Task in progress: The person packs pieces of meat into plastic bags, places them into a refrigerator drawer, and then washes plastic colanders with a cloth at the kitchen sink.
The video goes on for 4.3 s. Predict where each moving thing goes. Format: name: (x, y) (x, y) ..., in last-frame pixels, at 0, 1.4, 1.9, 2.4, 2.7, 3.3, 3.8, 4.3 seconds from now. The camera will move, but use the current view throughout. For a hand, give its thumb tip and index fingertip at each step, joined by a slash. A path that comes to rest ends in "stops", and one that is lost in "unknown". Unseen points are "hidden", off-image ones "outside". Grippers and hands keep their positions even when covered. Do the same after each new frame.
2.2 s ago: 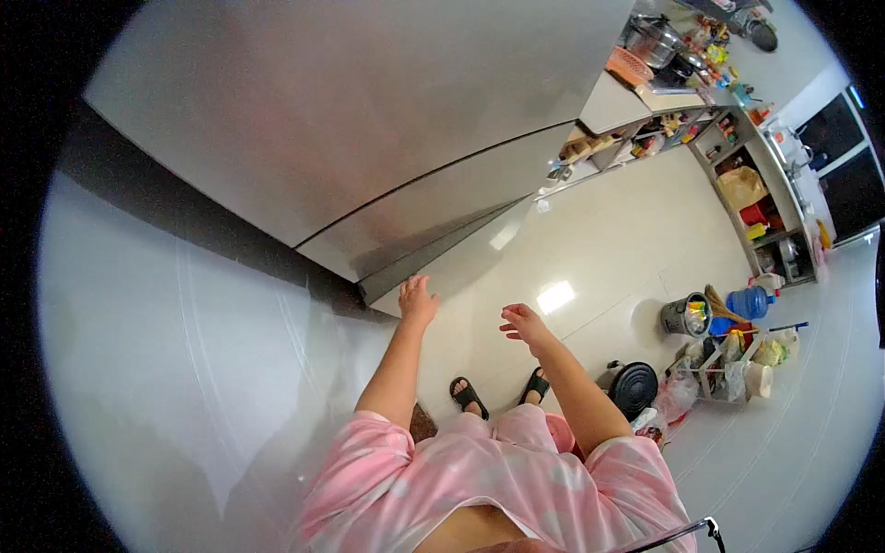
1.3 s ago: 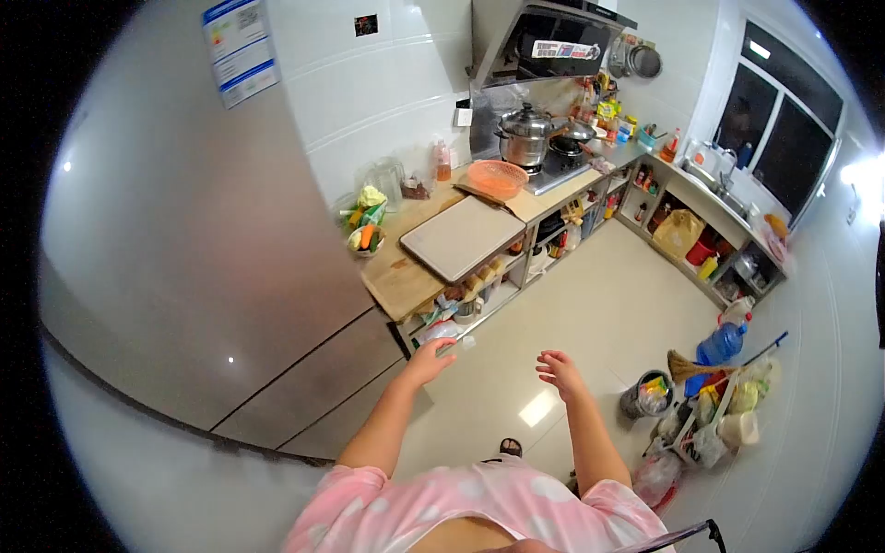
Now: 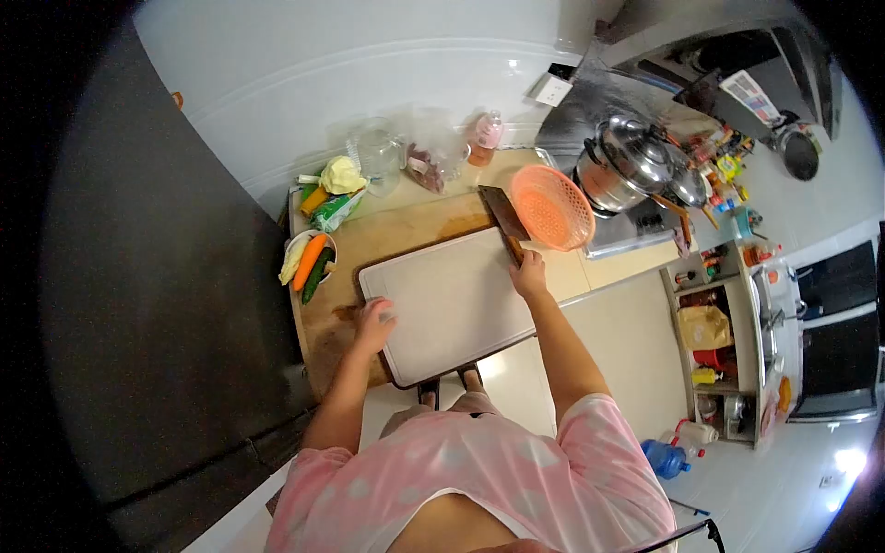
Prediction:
white cutting board with brown rim: (449, 304) (449, 303) (466, 295) stops
cleaver with wooden handle: (505, 220) (417, 235) stops
peach plastic colander: (552, 207) (552, 207) (551, 209) (564, 235) (624, 285) (750, 349) (765, 373) (775, 345)
left hand: (395, 320)/(389, 304) (395, 319)/(388, 307) (421, 287)/(418, 277) (477, 281)/(478, 270) (572, 293)/(573, 285) (716, 334)/(715, 329) (750, 325)/(750, 324) (771, 308)/(770, 308)
right hand: (510, 268)/(523, 251) (478, 244)/(459, 230) (576, 241)/(580, 247) (585, 274)/(582, 271) (643, 325)/(643, 324) (746, 383)/(743, 383) (759, 389)/(756, 390) (773, 358)/(770, 356)

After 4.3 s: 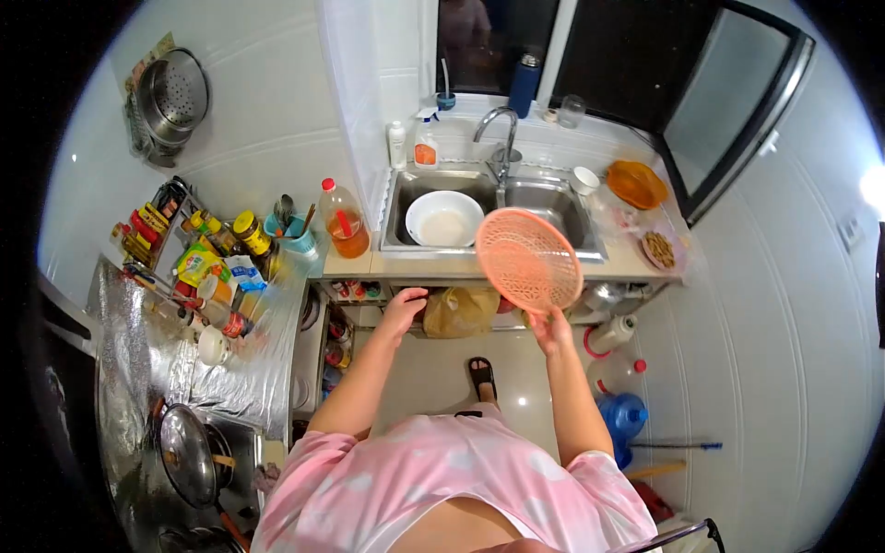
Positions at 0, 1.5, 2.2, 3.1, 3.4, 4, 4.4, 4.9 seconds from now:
peach plastic colander: (528, 260) (443, 219) stops
mauve rag: (265, 477) (265, 477) (265, 477) (281, 512) outside outside outside (300, 529)
left hand: (424, 300)/(426, 292) (390, 260)/(388, 257) (321, 392)/(317, 390) outside outside outside outside outside
right hand: (549, 304)/(539, 305) (434, 224)/(431, 226) (318, 342)/(315, 342) (284, 523)/(280, 525) outside outside outside outside

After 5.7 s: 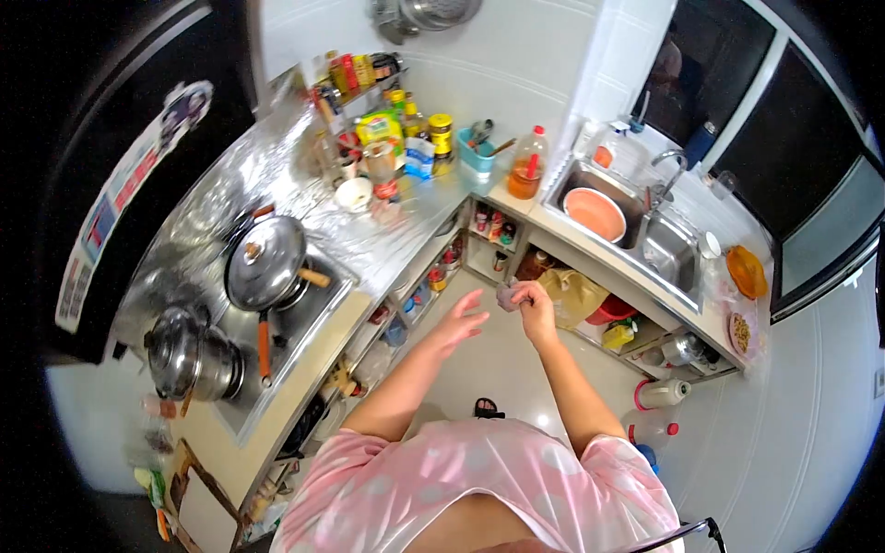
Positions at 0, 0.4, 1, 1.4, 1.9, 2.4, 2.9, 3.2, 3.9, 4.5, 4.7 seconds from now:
mauve rag: (509, 296) (521, 238) (498, 186) (498, 186) hidden hidden hidden hidden hidden hidden hidden
grey dishcloth: hidden hidden hidden hidden (670, 192) (688, 193) (621, 188) (586, 186) (574, 186) (618, 185) (631, 191)
white detergent bottle: (584, 138) (584, 138) (584, 138) (584, 138) (584, 138) (584, 138) (584, 138) (584, 138) (588, 144) (659, 212) (675, 207)
left hand: (485, 314)/(479, 296) (518, 221)/(518, 217) (556, 184)/(558, 187) (590, 175)/(591, 177) (605, 177)/(603, 179) (622, 179)/(621, 181) (621, 179)/(625, 185) (581, 180)/(583, 181) (567, 178)/(569, 181) (615, 174)/(619, 180) (632, 187)/(631, 188)
right hand: (521, 304)/(516, 303) (539, 240)/(540, 222) (583, 208)/(585, 204) (644, 200)/(647, 197) (668, 193)/(668, 187) (691, 195)/(694, 196) (620, 191)/(619, 188) (595, 151)/(603, 149) (583, 139)/(596, 136) (653, 202)/(661, 196) (665, 200)/(666, 183)

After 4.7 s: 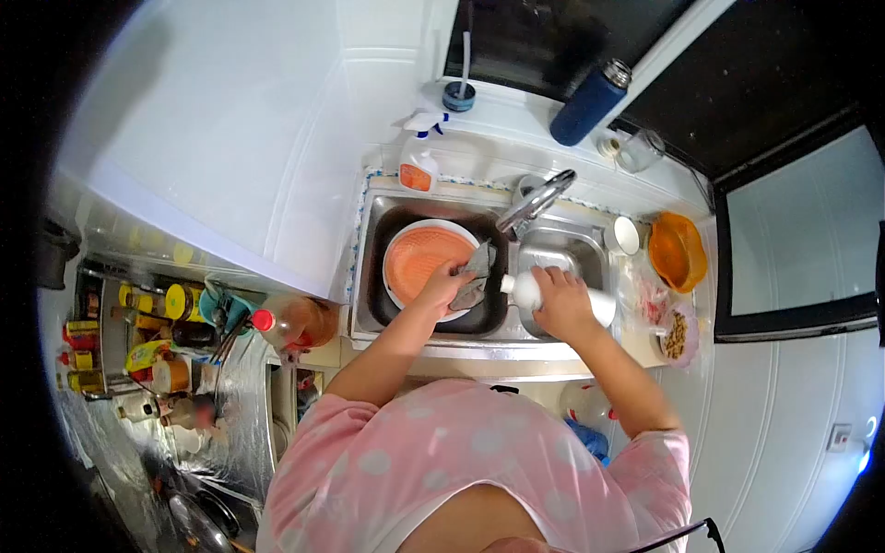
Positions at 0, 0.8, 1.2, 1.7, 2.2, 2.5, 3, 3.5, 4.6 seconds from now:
grey dishcloth: (473, 276) (481, 282) (479, 280) (404, 271) (389, 291) (392, 287) (455, 267) (467, 262) (474, 291)
white detergent bottle: (560, 299) (558, 266) (559, 262) (416, 212) (370, 154) stops
left hand: (473, 273)/(474, 262) (481, 282)/(481, 266) (479, 279)/(481, 262) (402, 266)/(399, 255) (383, 290)/(381, 280) (388, 283)/(388, 274) (447, 260)/(451, 254) (464, 249)/(467, 244) (420, 285)/(414, 282)
right hand: (539, 309)/(538, 270) (538, 282)/(518, 252) (534, 279)/(518, 242) (401, 230)/(416, 186) (361, 162)/(380, 134) (379, 198)/(390, 170) (504, 231)/(506, 222) (499, 230)/(500, 229) (476, 295)/(472, 281)

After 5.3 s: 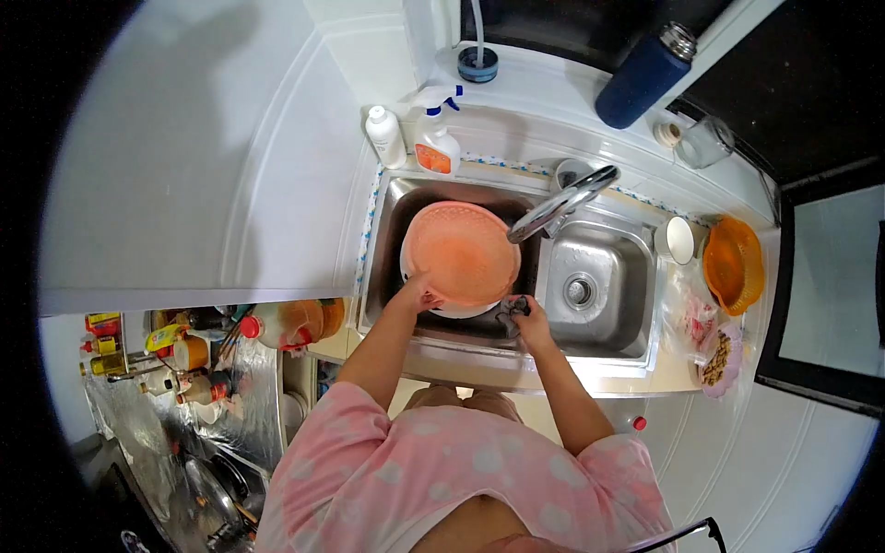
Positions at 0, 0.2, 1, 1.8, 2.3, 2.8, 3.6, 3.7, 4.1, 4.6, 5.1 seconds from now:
peach plastic colander: (460, 254) (454, 251) (447, 279) (423, 297) (423, 248) (423, 263) (425, 253) (420, 238) (421, 254) (423, 249) (412, 228)
grey dishcloth: (513, 310) (525, 308) (390, 292) (465, 303) (398, 326) (441, 296) (388, 323) (381, 334) (458, 289) (458, 297) (403, 323)
left hand: (434, 270)/(433, 273) (421, 274)/(414, 265) (403, 330)/(417, 323) (401, 368)/(382, 336) (384, 312)/(375, 284) (366, 315)/(358, 276) (379, 304)/(373, 277) (379, 295)/(378, 271) (376, 305)/(364, 273) (373, 287)/(382, 280) (394, 294)/(404, 289)
right hand: (515, 317)/(513, 300) (523, 313)/(528, 296) (401, 298)/(393, 288) (463, 322)/(458, 305) (401, 329)/(399, 320) (438, 305)/(435, 289) (400, 337)/(390, 308) (393, 342)/(377, 313) (449, 311)/(445, 281) (455, 315)/(446, 295) (398, 336)/(391, 307)

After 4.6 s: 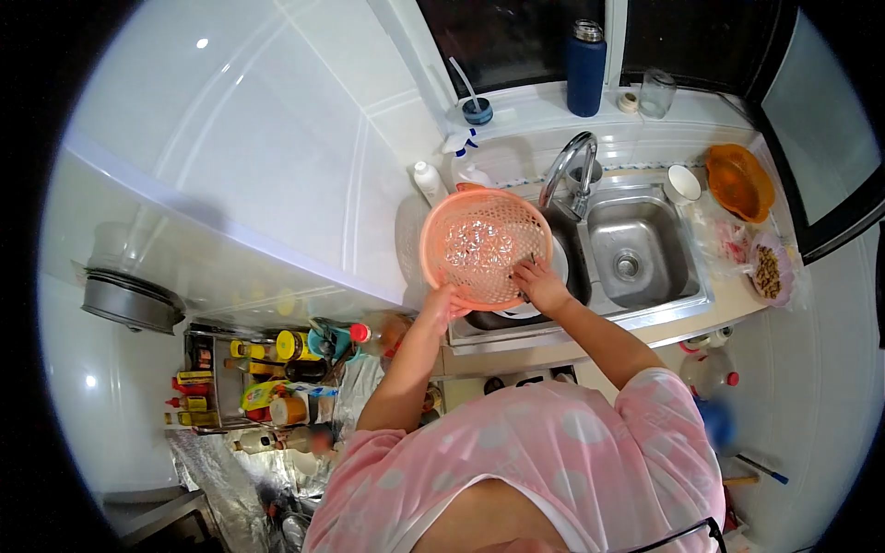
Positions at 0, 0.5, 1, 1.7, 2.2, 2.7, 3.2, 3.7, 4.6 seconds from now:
peach plastic colander: (485, 249) (473, 235) (468, 241) (467, 236) (464, 232) (471, 231) (474, 221) (478, 242) (496, 255)
grey dishcloth: (523, 275) (485, 301) (507, 253) (495, 277) (467, 300) (470, 302) (481, 290) (482, 297) (484, 224)
left hand: (455, 281)/(460, 280) (473, 282)/(479, 281) (466, 293)/(478, 287) (459, 290)/(463, 280) (455, 289)/(464, 282) (459, 289)/(463, 280) (466, 278)/(470, 277) (462, 290)/(476, 284) (474, 312)/(490, 305)
right hand: (525, 291)/(513, 277) (484, 313)/(473, 291) (509, 264)/(500, 249) (499, 288)/(488, 277) (474, 308)/(458, 292) (479, 311)/(465, 291) (484, 296)/(475, 283) (488, 300)/(476, 293) (486, 238)/(481, 223)

